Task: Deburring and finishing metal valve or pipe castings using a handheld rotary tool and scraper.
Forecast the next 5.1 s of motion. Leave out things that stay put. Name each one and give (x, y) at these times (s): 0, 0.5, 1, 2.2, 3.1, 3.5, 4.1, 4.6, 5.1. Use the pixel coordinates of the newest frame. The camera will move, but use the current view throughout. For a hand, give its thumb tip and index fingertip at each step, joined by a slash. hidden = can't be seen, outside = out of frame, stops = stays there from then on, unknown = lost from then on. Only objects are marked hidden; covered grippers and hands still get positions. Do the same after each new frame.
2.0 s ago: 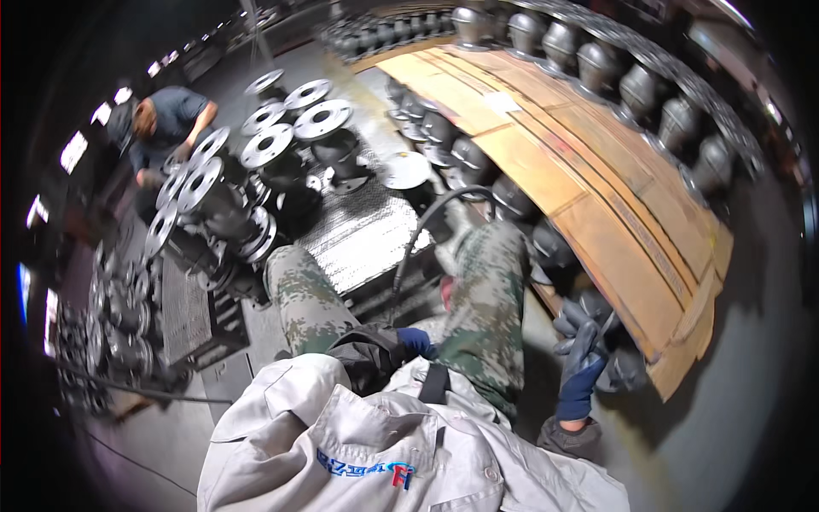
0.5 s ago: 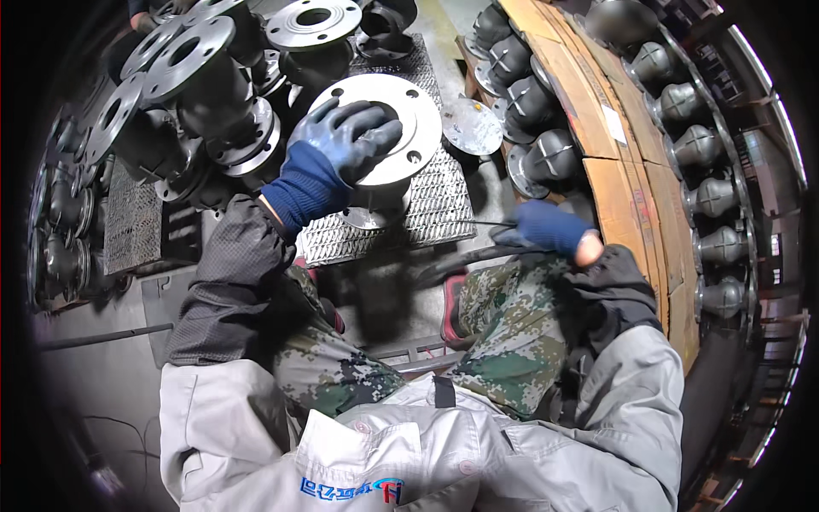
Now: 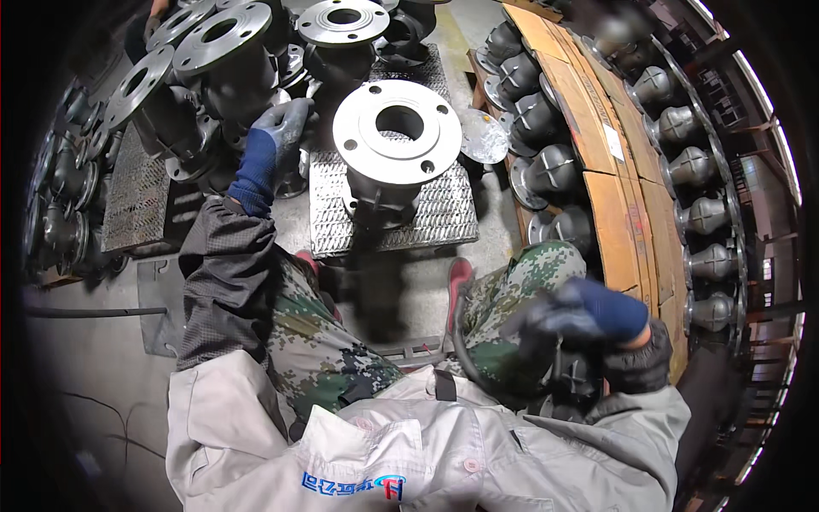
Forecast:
flanged metal valve casting: (392, 156) (385, 156) (429, 178) (364, 211) (331, 211) (322, 187) (326, 195) (341, 180) (342, 179)
thin flat metal scraper: (502, 201) (505, 170) (508, 135) (455, 163) (428, 246) (425, 210) (430, 194) (382, 148) (420, 297)
left hand: (304, 102)/(309, 106) (321, 89)/(352, 104) (388, 118)/(397, 111) (317, 143)/(319, 139) (262, 243)/(245, 174) (276, 173)/(248, 142) (283, 198)/(246, 161) (324, 164)/(274, 130) (280, 173)/(294, 143)
right hand: (544, 331)/(523, 318) (439, 120)/(434, 120) (489, 139)/(478, 154) (414, 185)/(401, 193) (418, 227)/(403, 236) (411, 194)/(397, 201) (417, 180)/(406, 198) (365, 169)/(373, 157) (426, 298)/(438, 293)

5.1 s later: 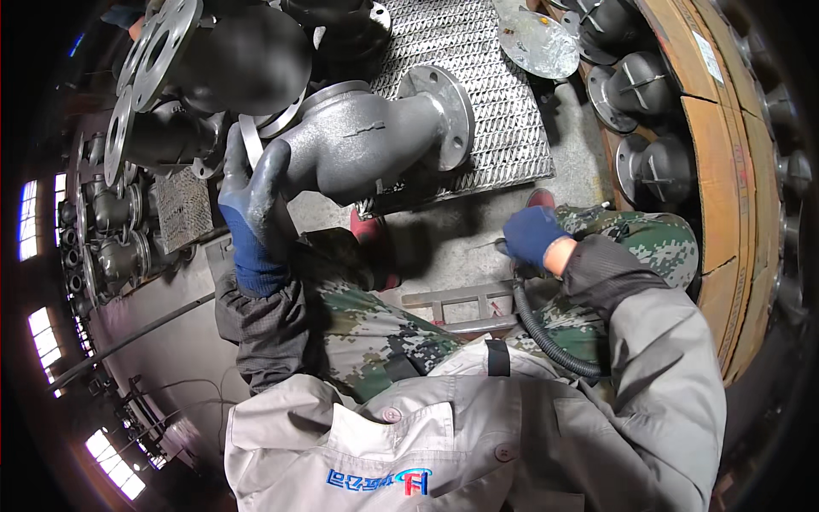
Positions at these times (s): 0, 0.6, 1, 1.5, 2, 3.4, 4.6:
flanged metal valve casting: (358, 141) (355, 149) (365, 150) (372, 119) (370, 134) (360, 142) (360, 172)
rotary grinder with hose: (518, 266) (492, 262) (380, 244) (288, 207) (426, 174) (454, 160) (484, 106)
thin flat metal scraper: (493, 244) (529, 242) (617, 235) (311, 191) (445, 127) hidden (514, 105)
left hand: (276, 164)/(274, 131) (279, 146)/(256, 118) (212, 147)/(275, 87) (292, 125)/(297, 87) (296, 124)/(281, 72) (275, 159)/(245, 106) (300, 208)/(253, 158)
right hand: (498, 246)/(514, 238) (545, 250)/(544, 237) (532, 301)/(486, 206) (323, 209)/(348, 186) (426, 171)/(396, 171) (470, 180)/(455, 169) (487, 143)/(467, 114)

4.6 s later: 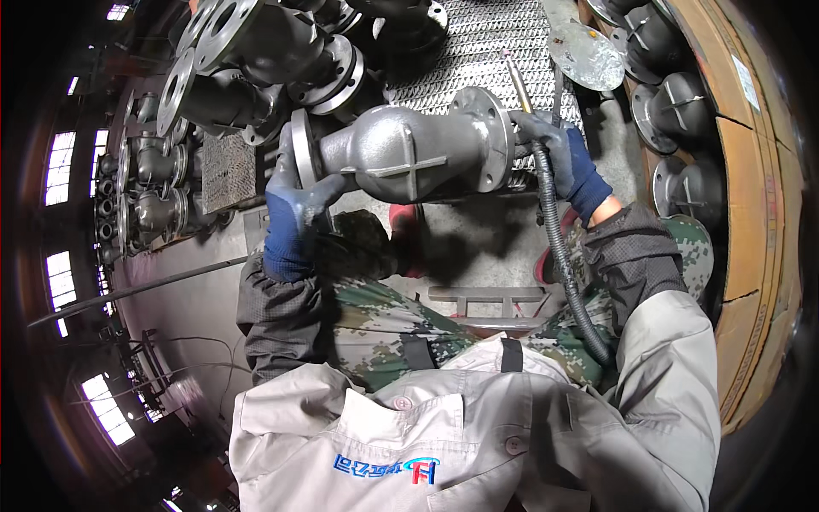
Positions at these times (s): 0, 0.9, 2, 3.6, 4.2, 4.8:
flanged metal valve casting: (403, 154) (412, 112) (420, 167) (413, 164) stops
rotary grinder with hose: (525, 102) (528, 113) (532, 105) (499, 171) (500, 164) (501, 163)
thin flat metal scraper: (557, 109) (555, 110) (562, 110) (512, 159) (511, 154) (507, 154)
left hand: (341, 179)/(303, 128) (356, 149)/(308, 86) (333, 166)/(329, 133) (336, 166)/(328, 124) stops
right hand: (528, 143)/(511, 113) (524, 127)/(512, 119) (531, 137)/(517, 119) (537, 191)/(516, 184) (534, 179)/(508, 161) (537, 172)/(503, 156)

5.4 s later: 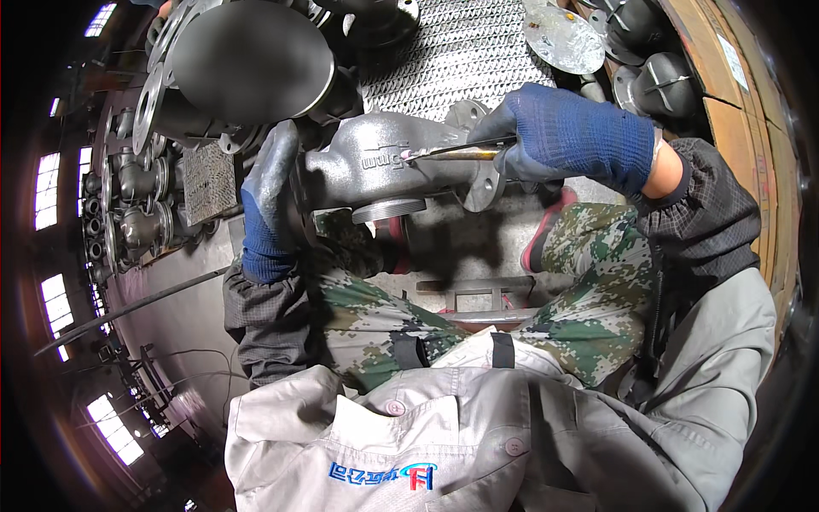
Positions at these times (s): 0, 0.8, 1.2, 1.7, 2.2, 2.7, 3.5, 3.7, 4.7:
flanged metal valve casting: (384, 163) (386, 161) (389, 163) (392, 163) (392, 163) (389, 164) (501, 126) (472, 99) (473, 98)
rotary grinder with hose: (473, 154) (475, 135) (475, 140) (480, 137) (489, 147) (511, 117) (653, 100) (623, 130) (509, 240)
thin flat metal scraper: (476, 143) (486, 120) (482, 122) (488, 120) (500, 131) (543, 149) (622, 192) (648, 209) (524, 254)
left hand: (305, 171)/(292, 128) (301, 158)/(303, 120) (302, 153)/(307, 116) (304, 155)/(311, 119) (299, 157)/(301, 122) (295, 162)/(289, 128) (551, 193)/(589, 158) (514, 162)/(539, 115) (413, 195)/(427, 191)
right hand: (517, 153)/(480, 136) (529, 138)/(489, 128) (524, 136)/(487, 127) (529, 136)/(496, 129) (535, 148)/(506, 144) (547, 130)/(512, 119) (674, 141)/(629, 111) (642, 175)/(592, 131) (516, 281)/(532, 279)

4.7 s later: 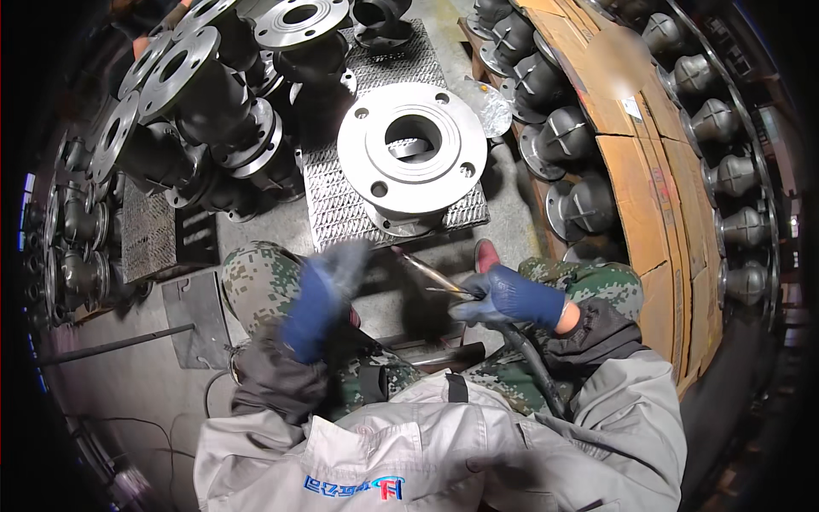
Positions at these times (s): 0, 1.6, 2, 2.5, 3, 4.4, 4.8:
flanged metal valve casting: (409, 164) (394, 169) (428, 162) (448, 179) (398, 211) (380, 193) (376, 205)
rotary grinder with hose: (444, 280) (441, 324) stops
thin flat metal scraper: (458, 292) (474, 109) (480, 131) (485, 151) (489, 167) (485, 161) (478, 168)
left hand: (361, 247)/(370, 245) (326, 133)/(335, 136) (491, 185)/(489, 167) (340, 155)/(368, 157) (302, 179)/(324, 188) (286, 168)/(306, 170) (292, 166)/(313, 176)
right hand: (455, 314)/(468, 313) (455, 122)/(445, 108) (506, 142)/(504, 112) (538, 151)/(527, 147) (466, 168)/(455, 151) (458, 172)/(454, 155) (465, 159)/(449, 169)

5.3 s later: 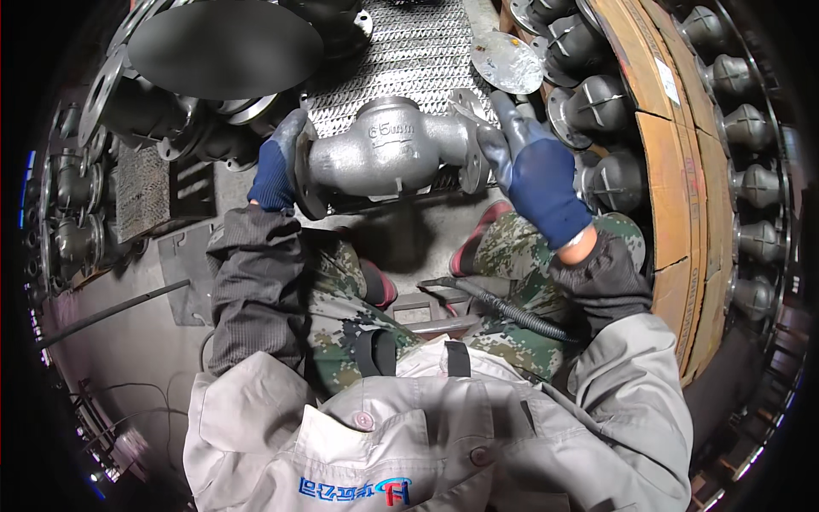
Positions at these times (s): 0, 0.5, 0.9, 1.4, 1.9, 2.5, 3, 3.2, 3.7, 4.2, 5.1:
thin flat metal scraper: (481, 139) (457, 162) (438, 157) (440, 160) (434, 157) (446, 161) (485, 141) (491, 133) (500, 129) (494, 125) (459, 141)
left hand: (303, 115)/(318, 132) (301, 115)/(319, 120) (298, 111)/(316, 116) (296, 111)/(315, 117) (297, 109)/(315, 115) (294, 112)/(316, 116) (299, 115)/(326, 117) (298, 116)/(325, 116) (301, 114)/(323, 117) (302, 114)/(323, 117) (307, 132)/(315, 112)
right hand: (488, 137)/(499, 100) (462, 174)/(457, 149) (463, 176)/(438, 141) (461, 181)/(438, 149) (453, 186)/(432, 153) (469, 186)/(443, 149) (466, 143)/(442, 126) (456, 138)/(445, 129) (462, 143)/(441, 129) (463, 132)/(438, 122) (478, 156)/(438, 126)

